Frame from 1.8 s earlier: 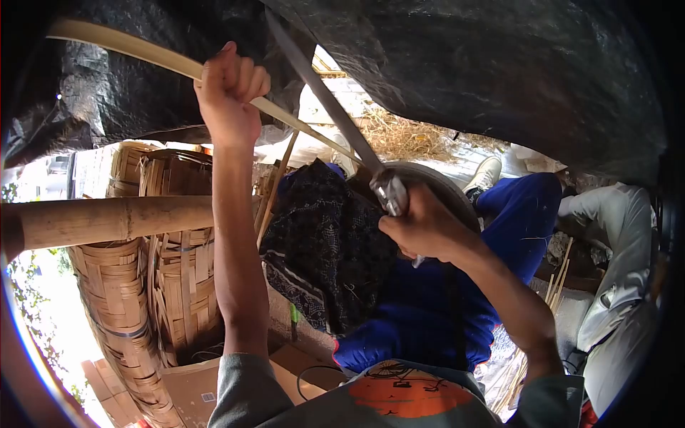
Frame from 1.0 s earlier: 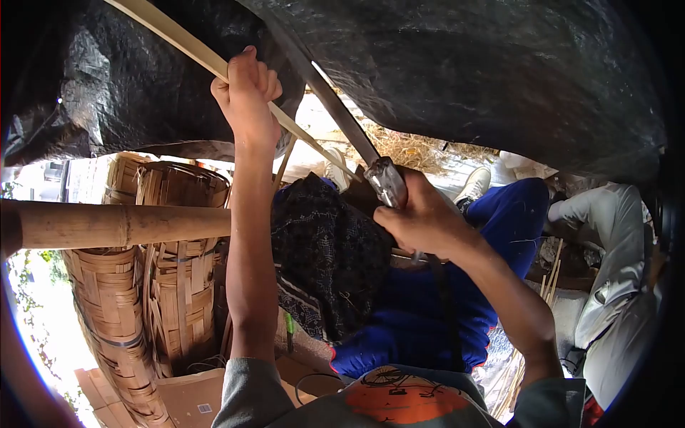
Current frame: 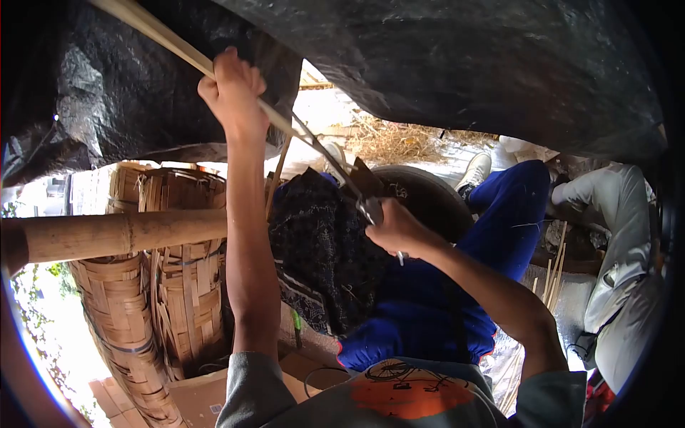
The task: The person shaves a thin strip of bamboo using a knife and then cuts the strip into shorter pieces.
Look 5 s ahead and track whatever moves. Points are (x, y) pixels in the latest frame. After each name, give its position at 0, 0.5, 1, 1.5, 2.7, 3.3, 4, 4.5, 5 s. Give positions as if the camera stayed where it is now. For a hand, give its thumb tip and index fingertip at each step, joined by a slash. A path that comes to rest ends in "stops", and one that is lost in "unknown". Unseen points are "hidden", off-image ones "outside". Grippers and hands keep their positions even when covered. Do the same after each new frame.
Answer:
long bamboo strip: (268, 111) (261, 106) (261, 106) (232, 74) (275, 107) (284, 110) (267, 120) (263, 118) (266, 111)
large knife with metal handle: (348, 180) (355, 177) (356, 168) (354, 165) (366, 165) (355, 169) (337, 123) (341, 126) (336, 131)
left hand: (233, 48)/(232, 86) (230, 50)/(222, 91) (225, 44)/(223, 82) (257, 57)/(256, 82) (241, 49)/(240, 85) (244, 49)/(243, 87) (206, 67)/(217, 90) (204, 67)/(216, 89) (221, 53)/(217, 91)
right hand: (371, 228)/(369, 226) (379, 222)/(376, 212) (380, 218)/(379, 216) (380, 212)/(384, 213) (390, 206)/(393, 207) (380, 213)/(380, 201) (366, 182)/(367, 175) (377, 180)/(376, 178) (378, 179)/(377, 167)

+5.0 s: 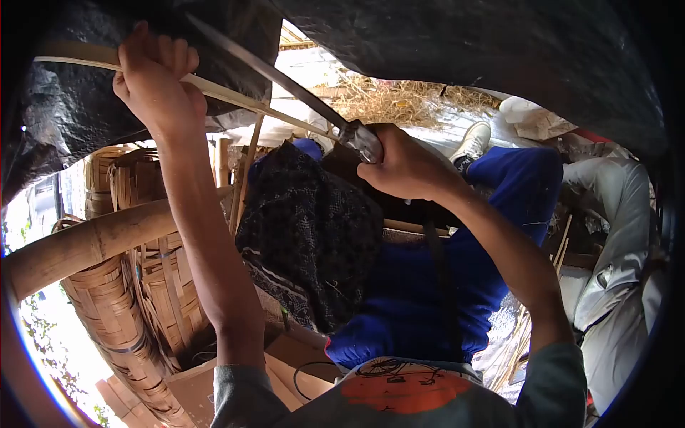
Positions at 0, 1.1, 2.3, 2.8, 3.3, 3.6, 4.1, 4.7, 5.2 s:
long bamboo strip: (212, 90) (233, 95) (258, 105) (177, 71) (255, 96) (248, 99) (253, 95) (257, 89) (249, 104)
large knife with metal handle: (312, 103) (358, 138) (353, 157) (363, 161) (338, 119) (334, 107) (360, 144) (360, 155) (331, 132)
left hand: (145, 27)/(143, 77) (180, 46)/(188, 84) (192, 66)/(211, 71) (188, 71)/(202, 73) (191, 65)/(208, 78) (185, 67)/(201, 79) (189, 64)/(207, 74) (198, 52)/(213, 72) (181, 83)/(200, 90)
right hand: (366, 165)/(365, 147) (387, 189)/(394, 188) (382, 195)/(382, 184) (375, 188)/(371, 180) (360, 167)/(360, 159) (370, 154)/(375, 150) (390, 187)/(392, 179) (378, 193)/(385, 183) (351, 179)/(352, 172)

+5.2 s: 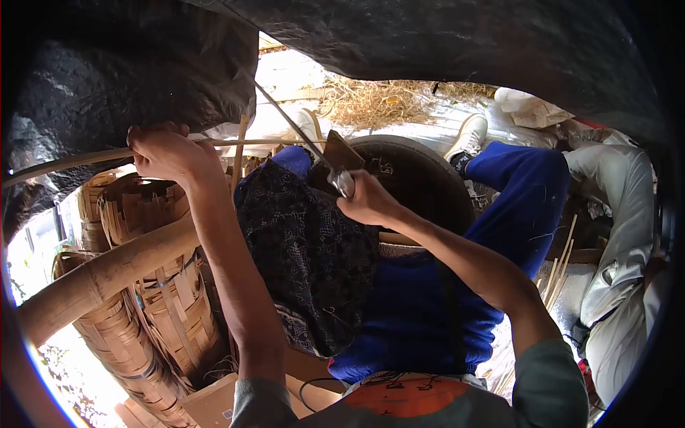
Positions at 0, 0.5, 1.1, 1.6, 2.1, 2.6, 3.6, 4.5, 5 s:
long bamboo strip: (214, 142) (208, 142) (183, 149) (130, 175) (87, 208) (121, 175) (63, 281) (114, 160) (115, 138)
large knife with metal handle: (316, 150) (322, 148) (356, 126) (380, 165) (405, 162) (421, 175) (401, 184) (339, 195) (346, 208)
left hand: (136, 131)/(157, 137) (136, 127)/(156, 141) (128, 121)/(144, 152) (64, 134)/(88, 163) unknown
right hand: (342, 201)/(342, 191) (354, 197)/(354, 189) (386, 187)/(391, 178) (409, 243)/(413, 233) (431, 269)/(442, 238) (447, 279)/(458, 256) (433, 290)/(445, 259) (383, 292)/(385, 259) (382, 301)/(385, 276)

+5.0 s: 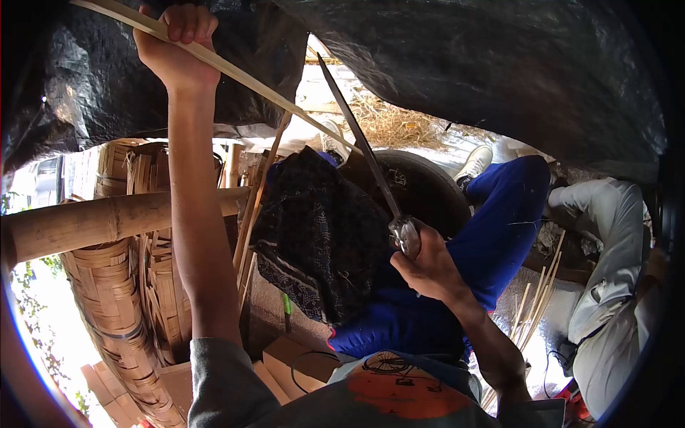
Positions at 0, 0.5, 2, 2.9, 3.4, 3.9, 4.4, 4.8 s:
long bamboo strip: (230, 71) (230, 77) (227, 90) (252, 77) (272, 93) (255, 95) (260, 81) (267, 79)
large knife with metal handle: (378, 177) (374, 174) (380, 167) (360, 154) (369, 145) (395, 155) (380, 169) (371, 195)
left hand: (144, 12)/(164, 42) (154, 11)/(177, 45) (159, 23)/(177, 69) (219, 6)/(207, 52) (246, 36)/(236, 77) (209, 21)/(195, 77) (223, 5)/(208, 56) unknown
right hand: (397, 256)/(400, 237) (392, 255)/(397, 239) (401, 252)/(406, 228) (383, 232)/(383, 222) (394, 226)/(397, 212) (414, 240)/(417, 231) (398, 245)/(408, 233) (379, 259)/(385, 249)

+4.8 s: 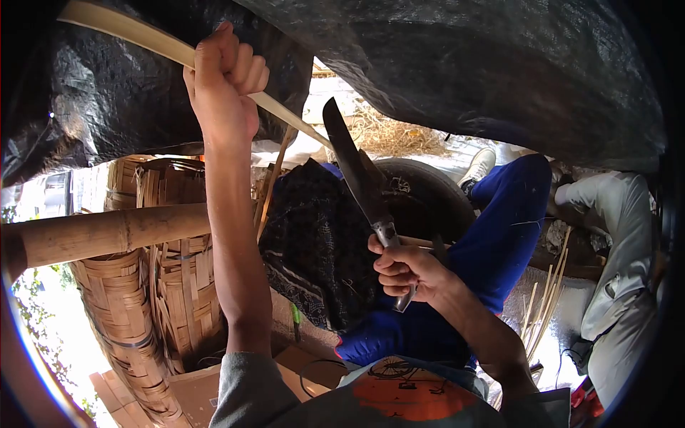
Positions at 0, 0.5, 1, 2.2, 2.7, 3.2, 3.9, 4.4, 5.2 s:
long bamboo strip: (260, 95) (267, 92) (259, 94) (270, 118) (272, 124) (272, 125) (234, 108) (239, 122) (246, 121)
large knife with metal handle: (368, 200) (372, 198) (397, 174) (359, 179) (359, 171) (344, 200) (392, 199) (364, 174) (361, 177)
right hand: (378, 262)/(383, 252) (383, 252)/(387, 244) (394, 248)/(404, 240) (378, 277)/(377, 260) (369, 271)/(370, 257) (362, 271)/(358, 253) (401, 269)/(401, 258) (389, 253)/(389, 238) (379, 258)/(387, 244)

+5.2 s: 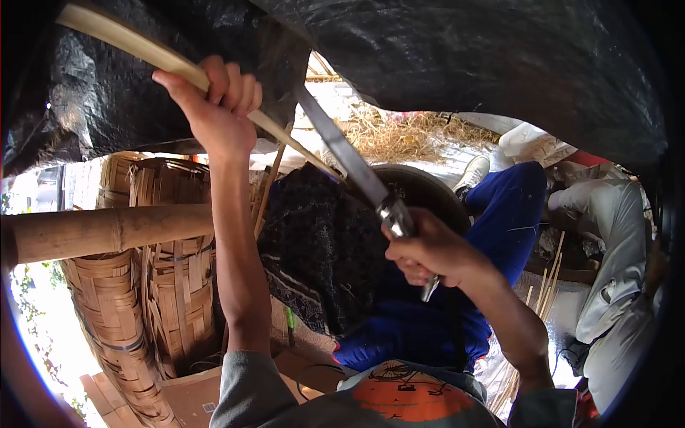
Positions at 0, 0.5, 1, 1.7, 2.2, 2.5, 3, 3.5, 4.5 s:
long bamboo strip: (257, 117) (269, 109) (256, 119) (272, 120) (279, 126) (268, 112) (253, 93) (263, 78) (260, 74)
large knife with metal handle: (367, 180) (374, 198) (368, 207) (400, 200) (399, 198) (393, 201) (372, 172) (372, 178) (358, 175)
left hand: (148, 81)/(212, 103) (164, 56)/(226, 87) (151, 74)/(214, 88) (214, 72)/(232, 103) (216, 79)/(240, 101) (230, 70)/(249, 99) (259, 64)/(253, 107) (222, 71)/(270, 99) (220, 76)/(266, 99)
right hand: (383, 261)/(392, 247) (380, 266)/(388, 253) (374, 266)/(376, 256) (405, 270)/(411, 259) (406, 267)/(411, 257) (403, 270)/(407, 262) (384, 252)/(393, 238) (389, 245)/(396, 241) (369, 237)/(374, 223)

